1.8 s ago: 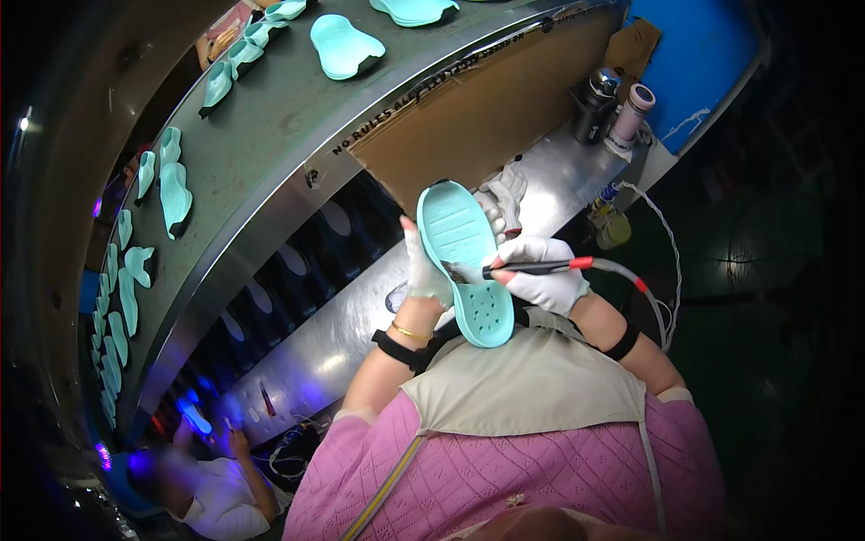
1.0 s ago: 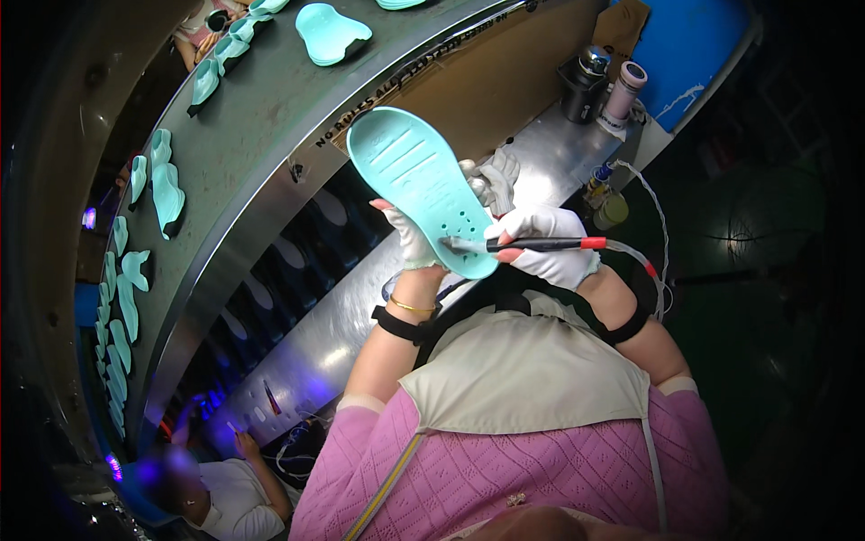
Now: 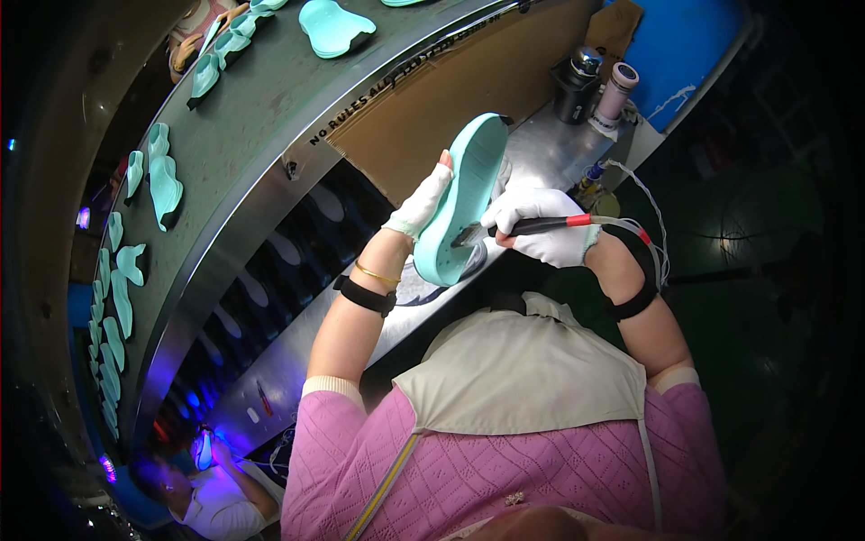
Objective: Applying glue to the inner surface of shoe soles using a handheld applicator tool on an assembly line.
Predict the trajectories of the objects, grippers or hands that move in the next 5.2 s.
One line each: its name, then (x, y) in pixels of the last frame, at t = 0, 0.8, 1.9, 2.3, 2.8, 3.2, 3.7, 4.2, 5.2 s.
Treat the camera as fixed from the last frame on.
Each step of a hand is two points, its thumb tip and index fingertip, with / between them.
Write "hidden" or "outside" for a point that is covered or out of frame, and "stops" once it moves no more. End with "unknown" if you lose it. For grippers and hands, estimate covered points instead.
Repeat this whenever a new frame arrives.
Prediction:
turquoise shoe sole: (461, 199) (497, 226) (477, 178) (481, 170) (490, 166) (500, 181) (489, 201) (465, 176) (452, 177)
black and red glue applicator brush: (527, 225) (541, 174) (542, 248) (533, 266) (538, 250) (524, 243) (545, 216) (537, 209) (565, 130)
left hand: (443, 151)/(483, 167) (458, 203)/(500, 196) (425, 193)/(478, 174) (427, 187)/(484, 164) (426, 163)/(499, 159) (440, 163)/(464, 157) (457, 169)/(467, 166) (417, 182)/(463, 166) (401, 187)/(460, 170)
right hand: (513, 245)/(509, 240) (509, 172)/(514, 160) (506, 243)/(510, 233) (502, 266)/(506, 256) (509, 261)/(511, 251) (503, 262)/(498, 243) (540, 241)/(535, 228) (508, 205)/(507, 205) (534, 126)/(534, 111)

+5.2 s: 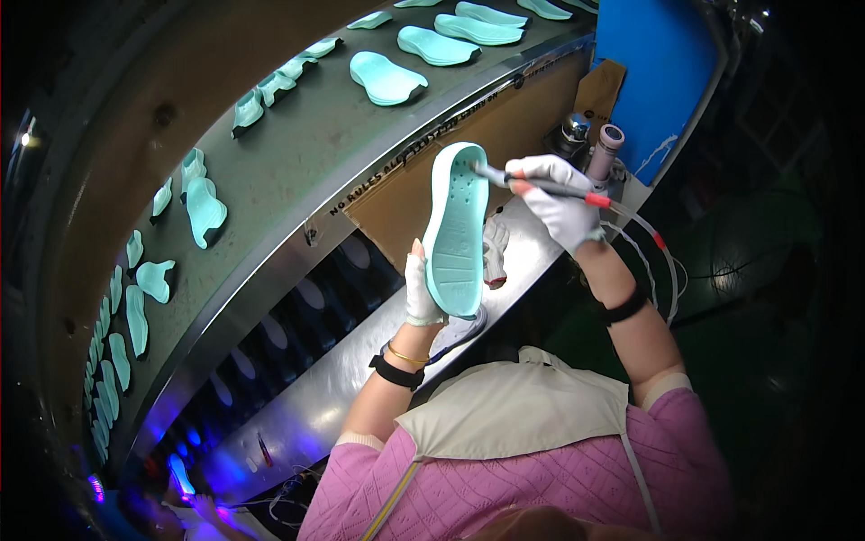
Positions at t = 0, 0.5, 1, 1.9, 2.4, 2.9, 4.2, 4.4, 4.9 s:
turquoise shoe sole: (456, 230) (337, 133) (325, 139) stops
turquoise shoe sole: (205, 211) (205, 211) (202, 212) (441, 336) (446, 316) (452, 315) (462, 273) (463, 274) (425, 274)
black and red glue applicator brush: (545, 185) (518, 206) (499, 241) (502, 264) (481, 297) (516, 306) (519, 319) (516, 316) (556, 266)
left hand: (414, 240)/(462, 227) (298, 163)/(349, 128) (225, 251)/(213, 241) (372, 280)/(436, 252) (384, 276)/(430, 251) (398, 300)/(462, 279) (426, 243)/(482, 253) (438, 233)/(480, 244) (388, 249)/(442, 240)
right hand: (520, 185)/(519, 173) (494, 214)/(497, 195) (479, 251)/(477, 232) (477, 270)/(475, 250) (457, 300)/(455, 285) (494, 321)/(492, 313) (503, 345)/(501, 333) (500, 334)/(501, 327) (540, 275)/(540, 261)

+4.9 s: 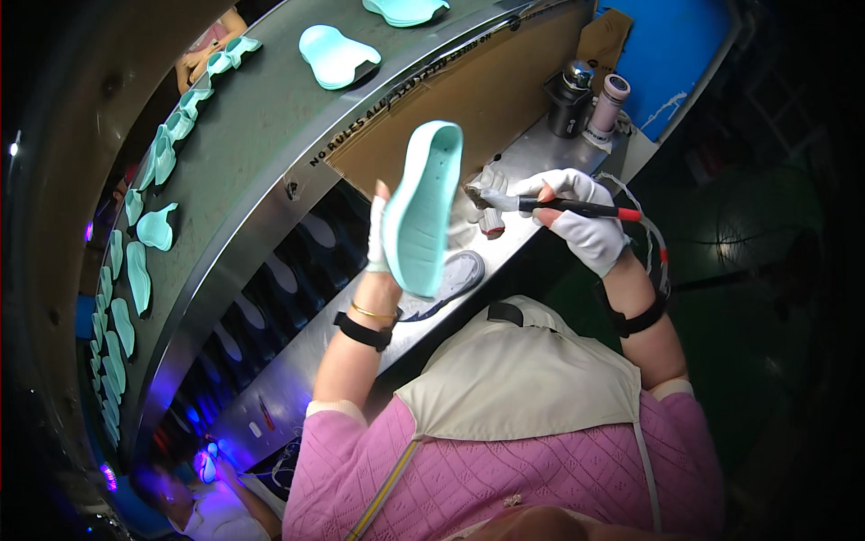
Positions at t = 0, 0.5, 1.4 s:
turquoise shoe sole: (423, 210) (480, 238) (440, 204)
black and red glue applicator brush: (561, 206) (527, 208) (519, 265)
left hand: (384, 183)/(442, 176) (436, 214)/(487, 207) (390, 192)/(450, 173)
right hand: (544, 214)/(544, 198) (497, 205)/(500, 193) (494, 264)/(493, 256)

